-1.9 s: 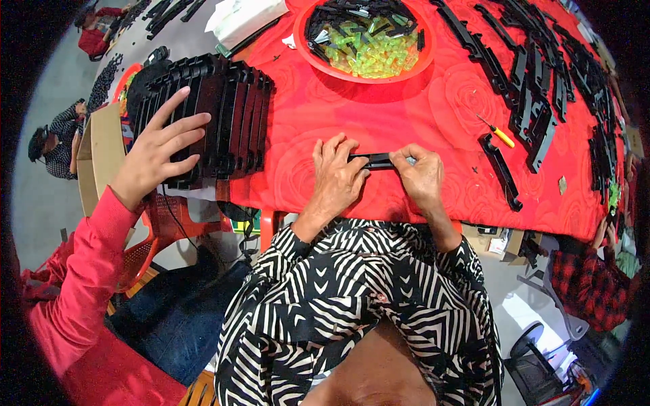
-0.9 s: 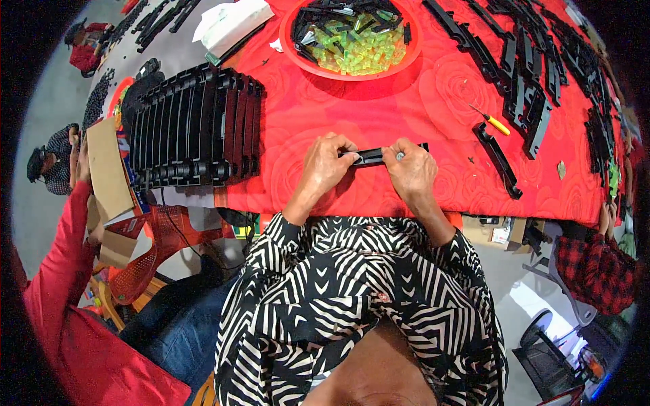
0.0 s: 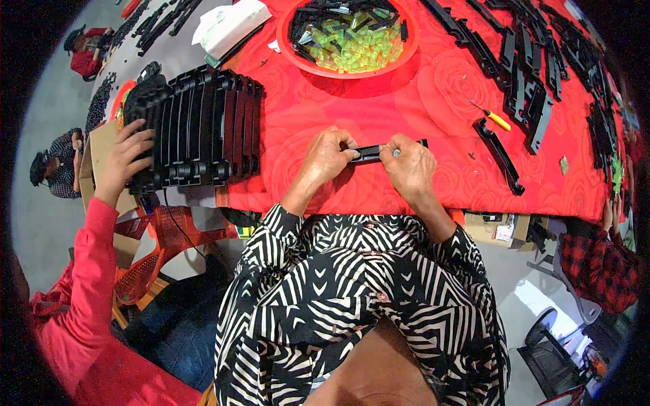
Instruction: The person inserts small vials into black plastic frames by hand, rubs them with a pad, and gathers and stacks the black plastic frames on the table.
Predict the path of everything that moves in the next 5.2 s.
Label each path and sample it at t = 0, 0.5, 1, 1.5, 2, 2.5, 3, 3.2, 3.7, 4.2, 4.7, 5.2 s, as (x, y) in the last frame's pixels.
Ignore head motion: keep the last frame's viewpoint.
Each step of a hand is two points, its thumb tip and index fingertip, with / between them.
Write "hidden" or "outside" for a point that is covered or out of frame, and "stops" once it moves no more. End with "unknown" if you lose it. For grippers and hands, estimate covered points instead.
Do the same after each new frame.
hand tool with gray padded handle: (396, 152) (403, 149) (396, 151) (394, 151) (397, 154) (400, 143) (403, 131) (399, 129) (402, 130) (390, 136) (410, 121) (422, 127)
left hand: (354, 155)/(349, 149) (354, 155)/(349, 149) (354, 155)/(350, 148) (356, 155)/(349, 150) (357, 150)/(348, 149) (362, 151)/(349, 149) (361, 150)/(347, 149) (360, 152)/(349, 148) (359, 151)/(349, 147) (362, 150)/(353, 145) (375, 144)/(365, 142) (374, 149)/(364, 145)
right hand: (384, 147)/(393, 151) (386, 144)/(392, 148) (384, 146)/(393, 150) (383, 145)/(393, 150) (387, 150)/(396, 153) (390, 166)/(388, 157) (374, 148)/(380, 136) (374, 152)/(381, 142) (372, 148)/(382, 139) (386, 141)/(393, 135) (397, 126)/(401, 120) (434, 105)/(416, 107)

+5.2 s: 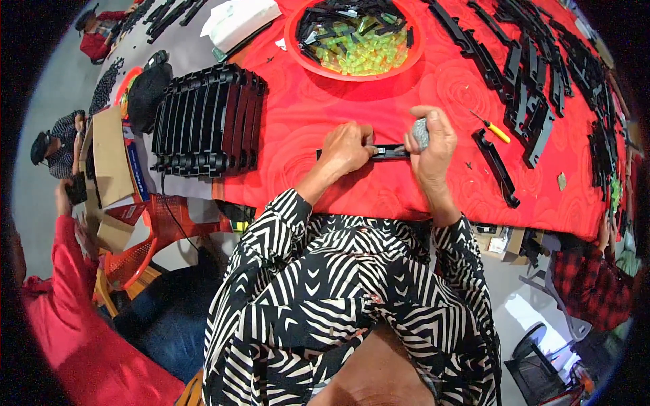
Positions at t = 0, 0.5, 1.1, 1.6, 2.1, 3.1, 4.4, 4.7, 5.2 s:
hand tool with gray padded handle: (420, 133) (402, 128) (394, 140) (406, 140) (422, 140) (398, 144) (398, 139) (395, 138) (405, 139)
right hand: (434, 112)/(415, 112) (391, 148)/(394, 139) (394, 152)/(396, 142) (393, 150)/(396, 141) (436, 114)/(415, 127) (411, 118)/(392, 135) (412, 115)/(396, 133) (405, 114)/(393, 133) (417, 113)/(406, 132)

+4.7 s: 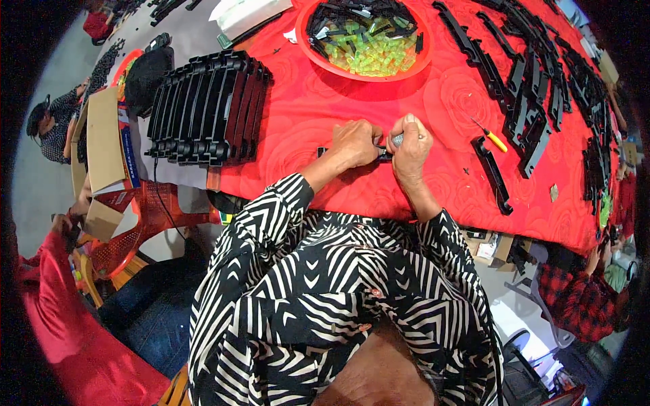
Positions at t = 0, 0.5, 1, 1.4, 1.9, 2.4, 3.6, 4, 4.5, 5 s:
black plastic frame: (381, 154) (380, 155) (393, 152) (370, 150) (364, 150) (366, 160) (365, 162) (368, 160) (367, 158) (360, 154)
hand tool with gray padded handle: (398, 139) (408, 141) (444, 159) (407, 167) (395, 174) (434, 168) (392, 157) (394, 153) (386, 151) (431, 155)
left hand: (378, 151)/(367, 145) (374, 154)/(367, 145) (394, 146)/(406, 142) (360, 123)/(354, 107) (346, 139)/(323, 122) (355, 168)/(361, 156) (356, 171)/(361, 164) (357, 170)/(363, 163) (359, 167)/(363, 161) (358, 166)/(353, 164)
right hand: (410, 116)/(397, 134) (422, 117)/(410, 134) (461, 138)/(448, 148) (389, 160)/(401, 160) (395, 175)/(396, 160) (454, 150)/(426, 150) (402, 146)/(385, 141) (406, 142)/(390, 136) (397, 137)/(380, 135) (448, 142)/(433, 136)

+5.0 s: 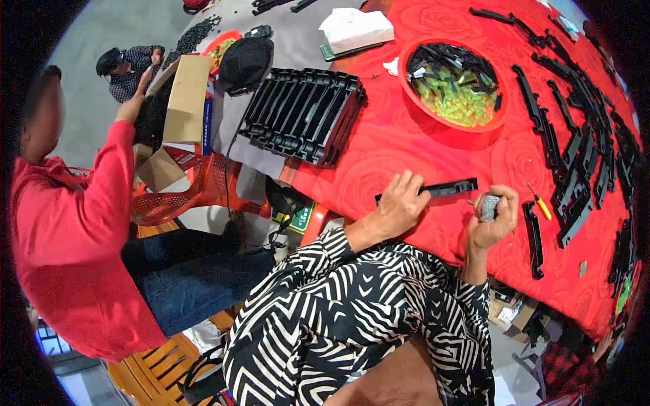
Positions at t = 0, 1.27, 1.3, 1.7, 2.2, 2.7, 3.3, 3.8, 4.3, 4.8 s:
black plastic frame: (429, 191) (253, 121) (251, 122) hidden hidden hidden hidden hidden hidden hidden
black plastic frame: (555, 142) (555, 142) (555, 142) (555, 142) (555, 142) (554, 144) (473, 188) (446, 177) (435, 174) (433, 177)
hand tool with gray padded handle: (489, 207) (465, 205) (465, 205) (490, 205) hidden hidden (507, 236) (480, 203) hidden hidden
left hand: (423, 202)/(420, 198) (279, 99)/(276, 102) (281, 98)/(277, 100) (435, 115)/(434, 111) (449, 224)/(464, 195) (422, 245)/(439, 216) (439, 186)/(431, 136) (415, 178)/(420, 158) (417, 179)/(420, 160) (419, 181)/(422, 162)
right hand: (505, 198)/(494, 190) (474, 192)/(465, 190) (475, 192)/(466, 190) (496, 189)/(489, 187) (546, 161)/(548, 163) (547, 161)/(553, 163) (496, 231)/(505, 228) (473, 199)/(480, 190) (481, 117)/(482, 116) (466, 108)/(466, 105)

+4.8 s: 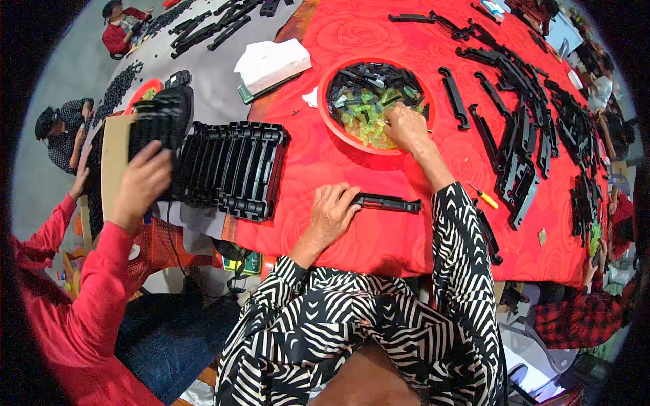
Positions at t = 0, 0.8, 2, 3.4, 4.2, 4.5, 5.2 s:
black plastic frame: (370, 201) (371, 200) (372, 197) (374, 200) (379, 227) (372, 228) (366, 230)
hand tool with gray padded handle: hidden (397, 234) hidden (393, 215) (409, 218) (399, 217) (388, 220)
small yellow-green vial: hidden (385, 223) hidden (378, 203) (378, 228) (372, 230) (367, 231)
left hand: (357, 207)/(356, 189) (372, 225)/(370, 218) (375, 208)/(369, 202) (367, 210)/(368, 199) (358, 240)/(369, 226) (358, 242)/(363, 235) (358, 239)/(355, 237)
right hand: (393, 122)/(392, 119) (386, 225)/(387, 217) (390, 201)/(392, 199) (388, 210)/(388, 201) (397, 229)/(392, 220) (391, 229)/(385, 219) (379, 234)/(377, 225)

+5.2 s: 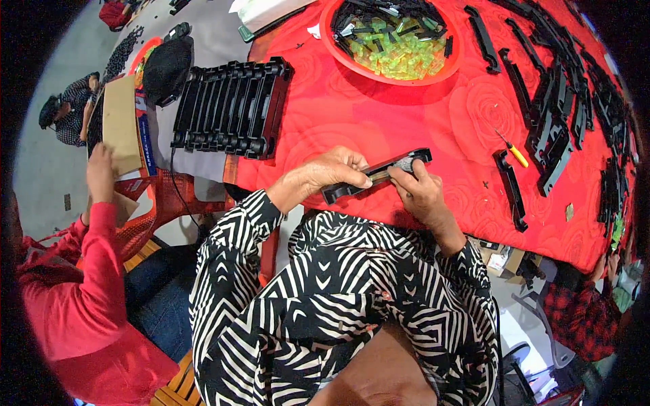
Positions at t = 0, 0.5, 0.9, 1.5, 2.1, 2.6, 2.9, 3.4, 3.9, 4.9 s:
black plastic frame: (379, 175) (378, 176) (380, 159) (381, 159) (385, 159) (383, 159) (383, 160) (381, 159) (378, 163) (385, 162)
hand tool with gray padded handle: (405, 165) (400, 171) (403, 157) (400, 157) (424, 155) (417, 155) (415, 154) (399, 155) (412, 157) (457, 168)
small yellow-green vial: (380, 177) (377, 180) (379, 161) (380, 162) hidden hidden hidden hidden (382, 163) (385, 164)
left hand: (369, 185)/(366, 182) (364, 188)/(363, 182) (366, 160)/(365, 151) (367, 172)/(370, 159) (369, 172)/(382, 162) (375, 173)/(388, 163) (374, 175)/(387, 162) (368, 169)/(374, 156) (362, 171)/(361, 161) (360, 171)/(360, 161)
right hand: (394, 181)/(392, 170) (392, 189)/(387, 173) (394, 171)/(393, 158) (395, 175)/(392, 162) (445, 143)/(418, 134) (432, 140)/(407, 137) (427, 141)/(404, 140) (405, 140)/(387, 147) (425, 143)/(403, 146) (478, 158)/(451, 153)

